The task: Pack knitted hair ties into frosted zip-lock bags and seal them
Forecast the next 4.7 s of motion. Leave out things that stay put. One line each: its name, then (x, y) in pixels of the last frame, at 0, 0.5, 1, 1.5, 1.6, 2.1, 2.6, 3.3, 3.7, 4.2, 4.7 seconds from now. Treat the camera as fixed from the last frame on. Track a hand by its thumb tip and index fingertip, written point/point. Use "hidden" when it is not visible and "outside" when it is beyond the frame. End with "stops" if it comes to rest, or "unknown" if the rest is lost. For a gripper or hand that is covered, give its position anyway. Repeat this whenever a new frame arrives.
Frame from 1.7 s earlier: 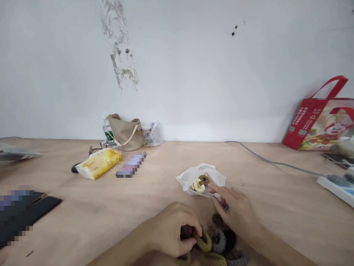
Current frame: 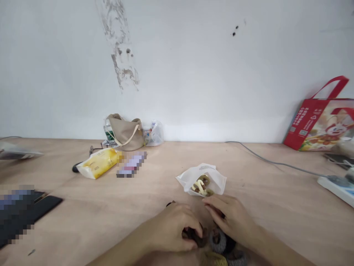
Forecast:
brown knitted hair tie: (195, 236) (201, 214) (202, 217) (208, 195) (208, 192) (209, 191) (209, 191) (209, 191) hidden hidden hidden
brown knitted hair tie: hidden hidden hidden (185, 231) (185, 231) (186, 233) (187, 228) (192, 214) (204, 196) (204, 192) (204, 189)
left hand: (195, 250)/(202, 248) (198, 219)/(199, 224) (196, 216)/(198, 223) (205, 249)/(199, 230) outside/(198, 239) (184, 242)/(195, 244) (188, 237)/(197, 234) (191, 220)/(195, 218) (197, 227)/(193, 228) (210, 258)/(204, 238) (203, 259)/(206, 241)
right hand: (210, 206)/(201, 206) (211, 217)/(200, 214) (212, 222)/(205, 225) (213, 204)/(209, 203) (214, 200)/(210, 200) (213, 204)/(204, 207) (212, 209)/(204, 212) (212, 227)/(197, 210) (218, 203)/(210, 210) (213, 206)/(196, 195) (214, 207)/(198, 202)

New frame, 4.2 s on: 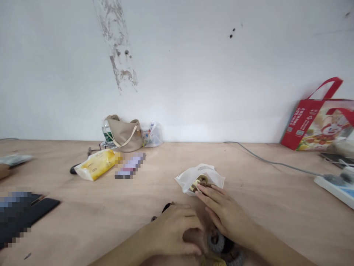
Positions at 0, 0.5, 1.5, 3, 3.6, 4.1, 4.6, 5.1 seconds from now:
olive knitted hair tie: hidden hidden (182, 239) (200, 201) (199, 205) (199, 206) stops
left hand: (209, 259)/(202, 239) (201, 260)/(204, 242) (181, 256)/(188, 247) (182, 222)/(189, 226) (186, 223)/(190, 226) stops
right hand: (212, 206)/(195, 196) (212, 207)/(197, 202) (212, 208)/(199, 208) (210, 211)/(203, 213) (208, 210)/(202, 213) (208, 212)/(202, 214) stops

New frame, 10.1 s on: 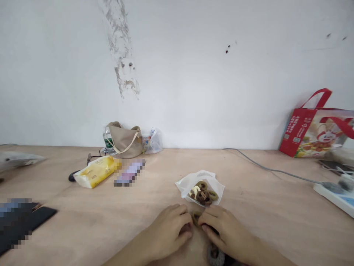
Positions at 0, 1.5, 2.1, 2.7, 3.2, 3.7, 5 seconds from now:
olive knitted hair tie: (196, 218) (197, 220) (200, 188) (200, 188) (200, 188) hidden hidden
black knitted hair tie: (228, 260) (228, 260) (228, 260) (228, 260) (228, 260) (228, 260) (223, 225)
gray knitted hair tie: hidden hidden hidden (227, 213) (228, 216) (205, 185) hidden
black knitted hair tie: hidden hidden hidden (169, 217) (200, 213) (200, 191) hidden
left hand: (189, 235)/(192, 234) (188, 236)/(192, 235) (189, 236)/(192, 235) (170, 227)/(171, 223) (192, 214)/(198, 222) (194, 207)/(198, 211) (201, 197)/(198, 198)
right hand: (205, 227)/(199, 232) (208, 229)/(201, 232) (219, 212)/(208, 211) (218, 206)/(211, 206) (230, 219)/(223, 216) (211, 193)/(205, 196) (234, 229)/(227, 225)

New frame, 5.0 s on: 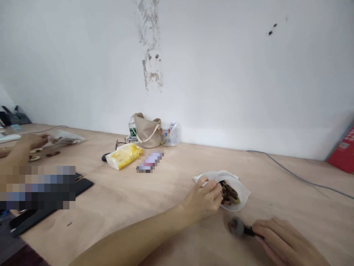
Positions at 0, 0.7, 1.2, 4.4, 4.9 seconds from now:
frosted zip-lock bag: (226, 189) (220, 185) (222, 186) (221, 195) (221, 192)
gray knitted hair tie: (237, 226) (237, 226) (230, 213) hidden hidden
black knitted hair tie: (249, 231) (236, 196) (229, 191) hidden hidden
cream knitted hair tie: hidden hidden hidden (218, 233) (216, 187)
left hand: (221, 196)/(217, 196) (218, 198)/(215, 202) (210, 193)/(213, 200) (212, 234)/(212, 243) (206, 189)/(210, 191)
right hand: (260, 239)/(250, 231) (245, 207)/(236, 208) (238, 225)/(234, 229) (255, 255)/(254, 264) (244, 217)/(235, 215)

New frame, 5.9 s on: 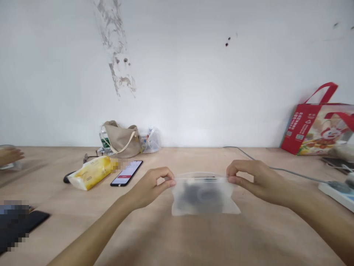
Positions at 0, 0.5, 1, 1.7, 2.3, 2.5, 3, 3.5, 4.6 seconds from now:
frosted zip-lock bag: (204, 195) (189, 202) (189, 197) (199, 231) (204, 234) (203, 234) (205, 224) (185, 205) (193, 212)
left hand: (174, 178)/(172, 184) (174, 192)/(165, 187) (158, 186)/(152, 176) (191, 258)/(188, 234) (211, 255)/(204, 208) (211, 251)/(203, 206) (202, 237)/(200, 205) (211, 244)/(213, 248) (198, 222)/(197, 234)
right hand: (229, 177)/(233, 185) (196, 182)/(191, 182) (222, 181)/(221, 188) (199, 256)/(191, 219) outside/(189, 222) outside/(190, 219) (234, 242)/(222, 229) (226, 244)/(218, 254) (230, 231)/(231, 248)

